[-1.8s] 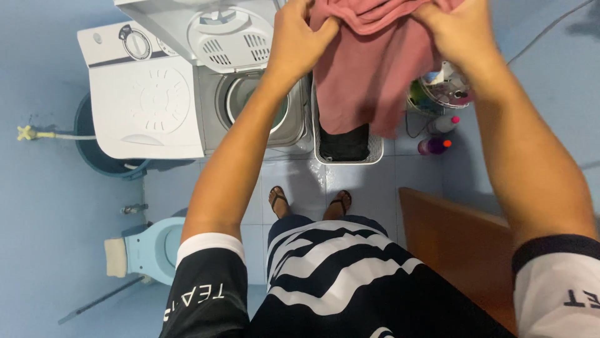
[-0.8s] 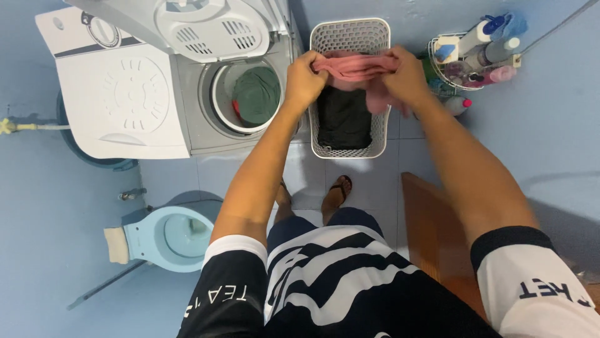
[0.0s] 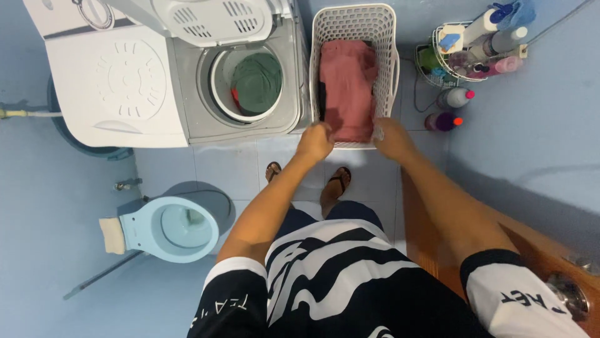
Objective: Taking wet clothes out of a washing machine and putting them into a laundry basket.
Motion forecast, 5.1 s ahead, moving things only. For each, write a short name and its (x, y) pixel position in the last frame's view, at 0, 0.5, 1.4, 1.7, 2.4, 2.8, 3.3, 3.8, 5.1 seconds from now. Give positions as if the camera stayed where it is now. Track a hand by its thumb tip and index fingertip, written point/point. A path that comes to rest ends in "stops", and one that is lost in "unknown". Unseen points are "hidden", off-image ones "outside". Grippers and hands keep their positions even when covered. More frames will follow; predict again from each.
dusty pink garment: (348, 90) (357, 119) stops
green garment: (256, 83) (256, 83) (259, 64) (261, 67) (206, 36) (312, 37) (352, 40) (393, 31) (410, 35)
left hand: (331, 135)/(330, 130) (296, 112)/(297, 103) (235, 100)/(239, 93) (232, 97)/(236, 91) (238, 63)/(196, 23) (262, 28)/outside outside outside (354, 12)/outside
right hand: (374, 140)/(376, 119) (306, 101)/(301, 92) (278, 76)/(284, 59) (285, 74)/(289, 68) outside/(289, 0) outside (467, 13)/outside outside outside

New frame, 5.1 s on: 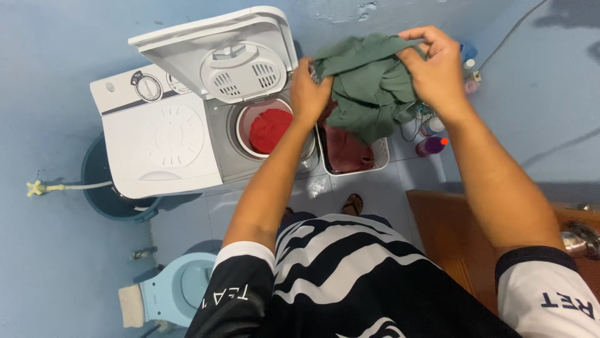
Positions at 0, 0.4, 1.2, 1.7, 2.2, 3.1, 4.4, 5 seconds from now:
green garment: (367, 84) (357, 96) (381, 80) (376, 82) (361, 89) (367, 129) (377, 107) (398, 105)
left hand: (330, 77)/(316, 58) (339, 59)/(343, 65) (325, 100)/(316, 92) (323, 97)/(317, 91) (314, 90)/(321, 69) (329, 127)/(317, 120) (331, 80)/(316, 79) (335, 88)/(308, 79)
right hand: (400, 49)/(400, 37) (414, 74)/(416, 69) (425, 126)/(435, 118) (402, 116)/(421, 117) (397, 138)/(410, 130) (401, 140)/(394, 131) (429, 111)/(428, 102) (478, 71)/(473, 77)

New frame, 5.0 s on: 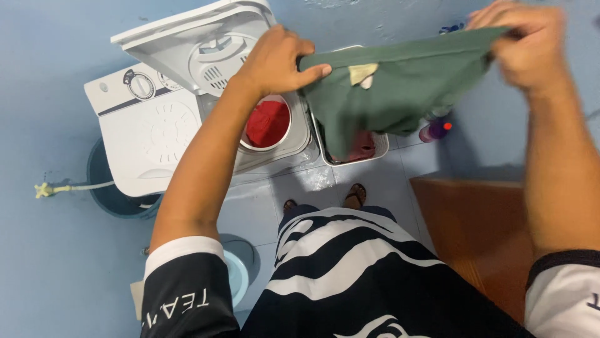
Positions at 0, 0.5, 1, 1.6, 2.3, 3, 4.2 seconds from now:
green garment: (394, 86) (376, 77) (373, 63) (376, 93) (343, 92) (366, 94) (347, 79)
left hand: (327, 72)/(300, 64) (318, 56)/(311, 49) (306, 39)/(302, 32) (374, 68)/(365, 59) (339, 68)/(322, 60) (343, 73)/(336, 62) (339, 63)/(332, 65)
right hand: (479, 44)/(473, 51) (441, 76)/(446, 66) (456, 48)/(454, 51) (392, 40)/(395, 29) (380, 73)/(377, 69) (396, 42)/(398, 45) (361, 93)/(371, 92)

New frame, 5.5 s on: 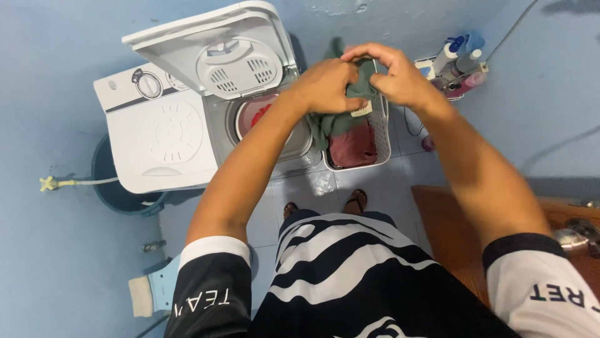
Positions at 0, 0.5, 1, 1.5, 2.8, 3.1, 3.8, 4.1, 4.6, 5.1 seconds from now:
green garment: (345, 101) (358, 105) (368, 91) (368, 96) hidden hidden (350, 71) (355, 89) (343, 120) (343, 120)
left hand: (362, 105)/(344, 91) (316, 76)/(300, 70) (322, 74)/(312, 73) (336, 65)/(322, 68) (307, 58)/(310, 59) (308, 59)/(311, 59) (312, 74)/(313, 74) (316, 85)/(316, 85) (299, 120)/(301, 118) (250, 141)/(255, 136)
right hand: (379, 76)/(350, 55) (414, 86)/(426, 76) (426, 69)/(441, 65) (415, 69)/(420, 83) unknown

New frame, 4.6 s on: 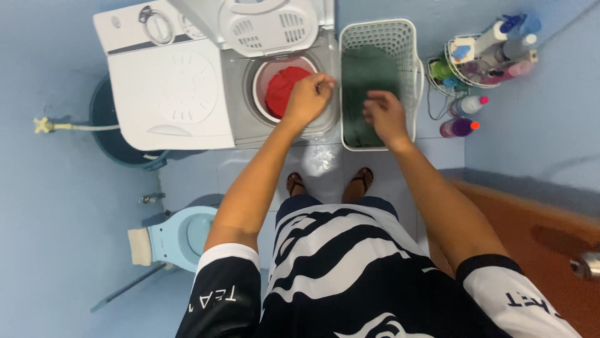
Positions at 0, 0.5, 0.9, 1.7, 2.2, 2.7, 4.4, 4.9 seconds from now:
red garment: (284, 90) (284, 90) (289, 86) (280, 82) (270, 40) (316, 29) (384, 33) (401, 53)
left hand: (330, 85)/(331, 83) (267, 103)/(273, 98) (266, 113)/(267, 107) (265, 110)/(266, 104) (273, 88)/(259, 66) (253, 19)/(250, 21) (270, 26)/(267, 28) (300, 47)/(303, 52)
right hand: (370, 106)/(372, 97) (304, 88)/(296, 80) (296, 99)/(295, 89) (285, 73)/(290, 69) (279, 7)/(280, 1) outside outside outside

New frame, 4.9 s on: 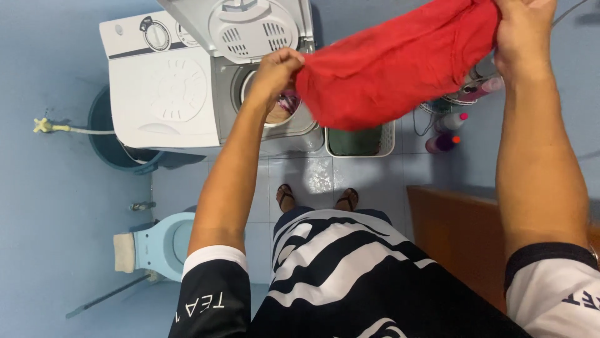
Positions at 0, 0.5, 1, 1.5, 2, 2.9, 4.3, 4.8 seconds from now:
red garment: (394, 68) (386, 45) (392, 84) (384, 76) (365, 41) (348, 95) stops
pink and black patterned garment: (288, 100) (288, 100) (288, 100) (288, 100) (288, 100) (288, 100) (281, 84) (264, 52)
left hand: (300, 62)/(303, 67) (280, 56)/(283, 56) (302, 86)/(303, 85) (314, 93)/(315, 91) (315, 87)/(317, 86) (273, 106)/(277, 102) (250, 107)/(249, 102) (264, 76)/(251, 65)
right hand: outside outside (416, 14)/(421, 4) (397, 26)/(402, 17) outside (316, 97)/(313, 94) (282, 86)/(288, 86) (267, 43)/(267, 36)

